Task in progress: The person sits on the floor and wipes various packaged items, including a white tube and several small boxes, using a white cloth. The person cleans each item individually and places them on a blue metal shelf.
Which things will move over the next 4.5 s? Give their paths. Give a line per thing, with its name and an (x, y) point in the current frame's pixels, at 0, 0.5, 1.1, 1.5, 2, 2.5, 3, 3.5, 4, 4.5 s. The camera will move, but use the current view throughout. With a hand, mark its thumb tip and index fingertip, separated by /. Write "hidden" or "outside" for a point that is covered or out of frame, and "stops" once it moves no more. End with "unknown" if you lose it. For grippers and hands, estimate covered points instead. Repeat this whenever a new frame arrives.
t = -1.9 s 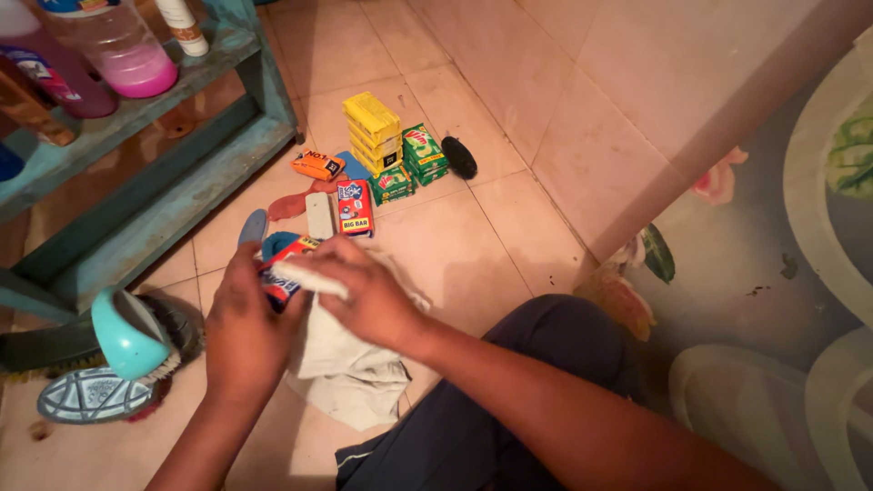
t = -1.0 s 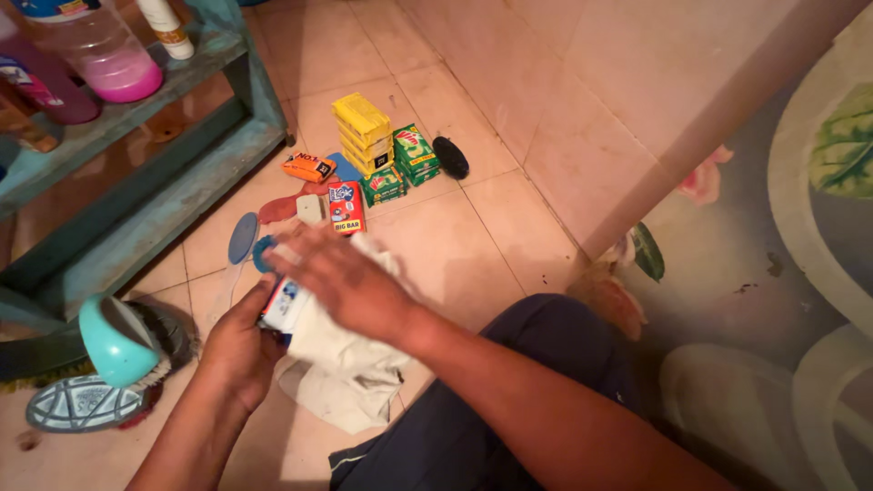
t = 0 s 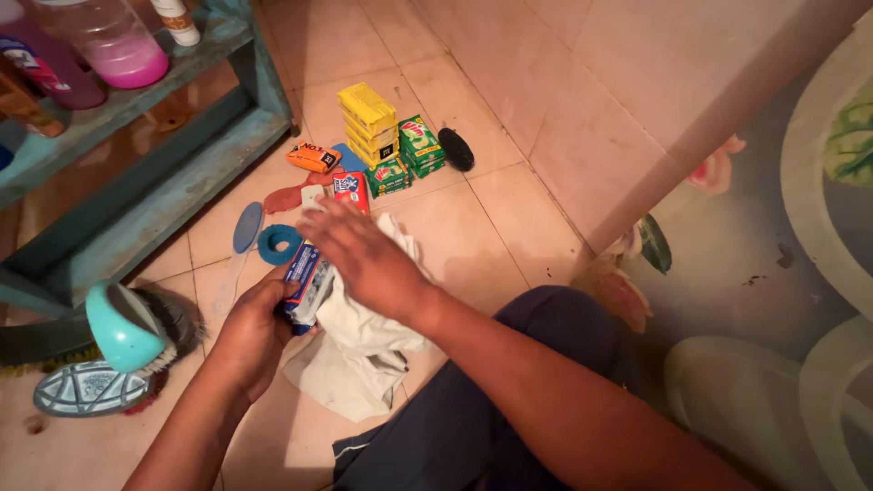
red and blue Surf Excel soap bar pack: (306, 282) (295, 271) (272, 275) (296, 280) (297, 303) (282, 294) (292, 304) (260, 275) (299, 295) (278, 286)
left hand: (289, 285)/(319, 259) (285, 289)/(294, 262) (303, 295)/(274, 258) (279, 263)/(297, 247) (266, 265)/(306, 261) (250, 272)/(279, 263) (264, 275)/(290, 266) (232, 266)/(273, 262) (272, 270)/(302, 263) (211, 252)/(285, 258)
right hand: (343, 258)/(304, 226) (320, 268)/(277, 241) (304, 298)/(279, 276) (328, 269)/(301, 235) (309, 284)/(277, 262) (294, 310)/(254, 292) (309, 282)/(268, 264) (295, 340)/(236, 330) (316, 271)/(278, 241) (280, 367)/(239, 298)

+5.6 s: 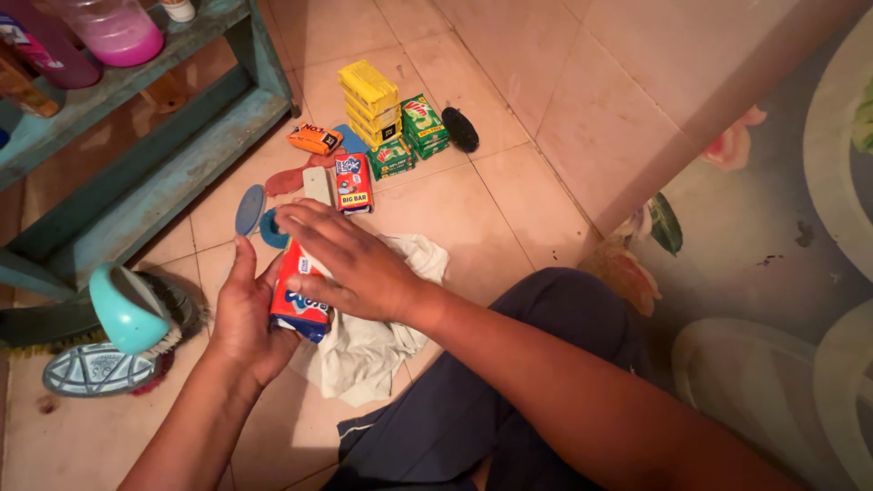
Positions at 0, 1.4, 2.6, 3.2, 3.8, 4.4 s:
red and blue Surf Excel soap bar pack: (303, 286) (298, 281) (273, 252) (318, 290) (308, 290) (295, 299)
left hand: (236, 235)/(318, 242) (277, 257)/(301, 244) (251, 258)/(275, 247) (312, 267)/(333, 249) (295, 263)/(317, 242) (283, 261)/(311, 251)
right hand: (290, 287)/(279, 218) (321, 267)/(288, 221) (287, 329)/(237, 309) (326, 241)/(301, 213) (312, 259)/(309, 219) (300, 277)/(280, 241)

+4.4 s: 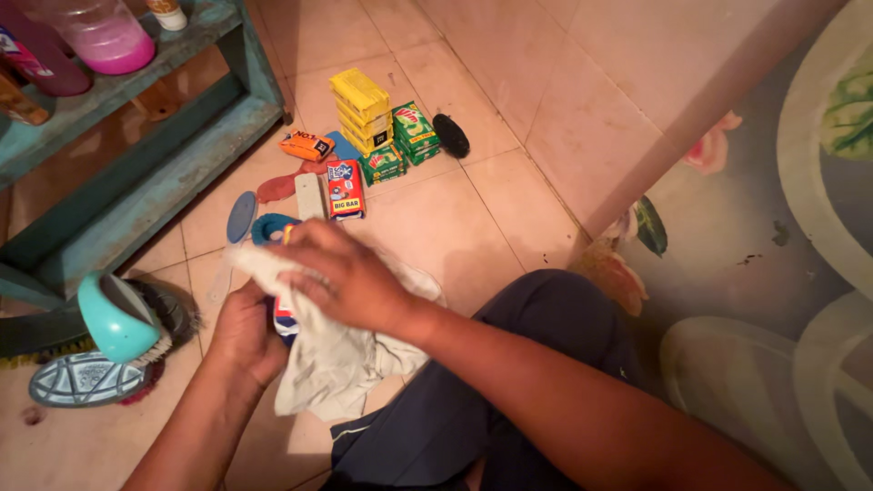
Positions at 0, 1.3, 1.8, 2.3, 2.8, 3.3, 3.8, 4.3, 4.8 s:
red and blue Surf Excel soap bar pack: (285, 303) (293, 292) (285, 291) (269, 279) (295, 289) (243, 268) (301, 282) (253, 275) (289, 289)
left hand: (273, 265)/(301, 255) (267, 261)/(294, 248) (261, 256)/(289, 245) (242, 254)/(267, 246) (268, 251)/(293, 239) (211, 249)/(238, 237) (268, 248)/(303, 242) (190, 244)/(251, 223) (213, 235)/(291, 231)
right hand: (288, 281)/(266, 246) (296, 272)/(277, 237) (295, 270)/(272, 243) (278, 294)/(250, 270) (304, 252)/(285, 221) (271, 311)/(239, 282) (309, 241)/(300, 211) (280, 318)/(241, 299) (291, 277)/(266, 252)

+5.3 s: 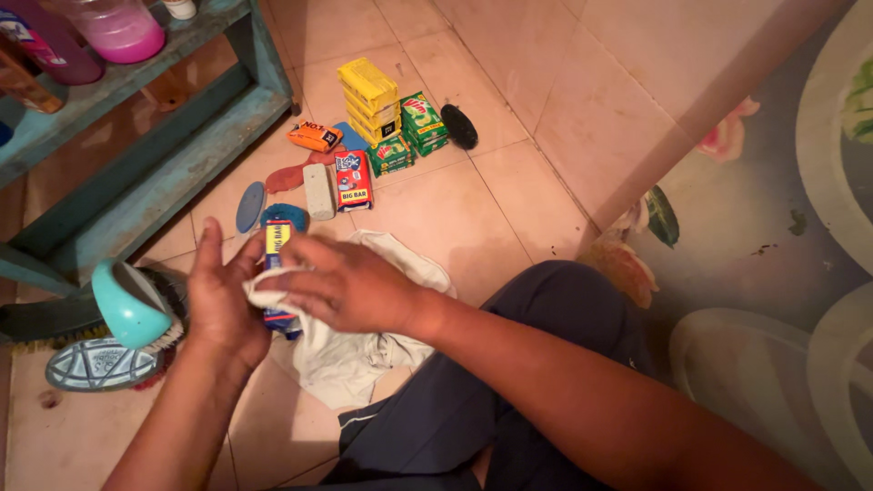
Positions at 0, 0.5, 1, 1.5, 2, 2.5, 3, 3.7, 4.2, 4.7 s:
red and blue Surf Excel soap bar pack: (281, 273) (303, 284) (258, 269) (254, 277) (262, 280) (295, 280) (282, 284) (289, 282) (300, 295) (260, 277)
left hand: (207, 222)/(286, 228) (286, 235)/(317, 240) (223, 234)/(258, 232) (213, 239)/(257, 233) (242, 228)/(263, 231) (281, 241)/(300, 245) (241, 242)/(283, 239) (247, 246)/(286, 237) (275, 257)/(301, 246) (213, 244)/(253, 237)
right hand: (287, 309)/(260, 292) (308, 249)/(293, 220) (294, 303)/(253, 280) (289, 297)/(262, 273) (294, 279)/(268, 250) (321, 244)/(307, 215) (303, 303)/(263, 289) (309, 262)/(279, 234) (299, 286)/(273, 271) (294, 280)/(267, 260)

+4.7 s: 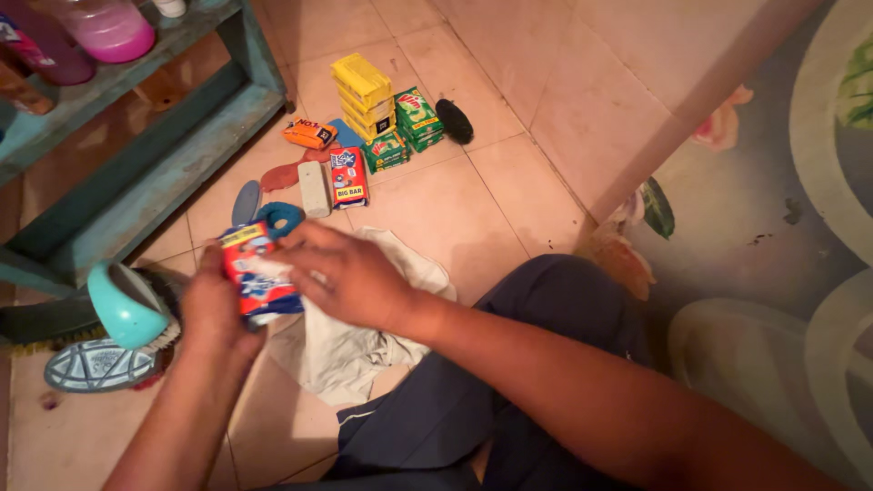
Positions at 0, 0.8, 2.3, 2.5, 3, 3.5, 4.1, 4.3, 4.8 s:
red and blue Surf Excel soap bar pack: (261, 273) (277, 272) (321, 292) (297, 287) (303, 292) (277, 279) (301, 282) (273, 281) (301, 282)
left hand: (213, 240)/(253, 233) (195, 227)/(280, 228) (270, 242)/(328, 234) (257, 249)/(294, 235) (271, 247)/(312, 234) (243, 222)/(278, 222) (270, 246)/(298, 238) (246, 238)/(282, 235) (280, 244)/(302, 242)
right hand: (292, 276)/(265, 256) (281, 302)/(242, 283) (316, 233)/(291, 210) (299, 262)/(274, 240) (298, 260)/(272, 239) (291, 280)/(259, 254) (303, 260)/(274, 243) (279, 302)/(254, 288) (308, 243)/(286, 225)

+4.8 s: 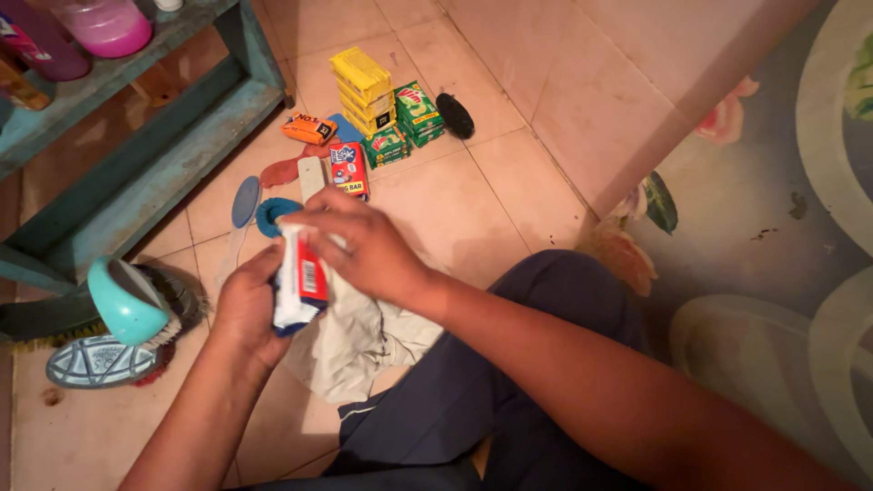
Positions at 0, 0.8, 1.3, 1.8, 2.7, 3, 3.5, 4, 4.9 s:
red and blue Surf Excel soap bar pack: (300, 278) (320, 269) (244, 254) (247, 239) (87, 162) outside outside hidden hidden
white cloth: (363, 327) (345, 319) (345, 319) (345, 319) (345, 319) (345, 319) (345, 319) hidden hidden
left hand: (278, 240)/(301, 238) (298, 249)/(304, 239) (222, 241)/(224, 236) (212, 198)/(240, 206) (36, 156)/(88, 121) outside outside unknown
right hand: (306, 239)/(284, 221) (321, 229)/(312, 215) (282, 311)/(268, 302) (295, 274)/(281, 222) (107, 233)/(78, 127) outside unknown

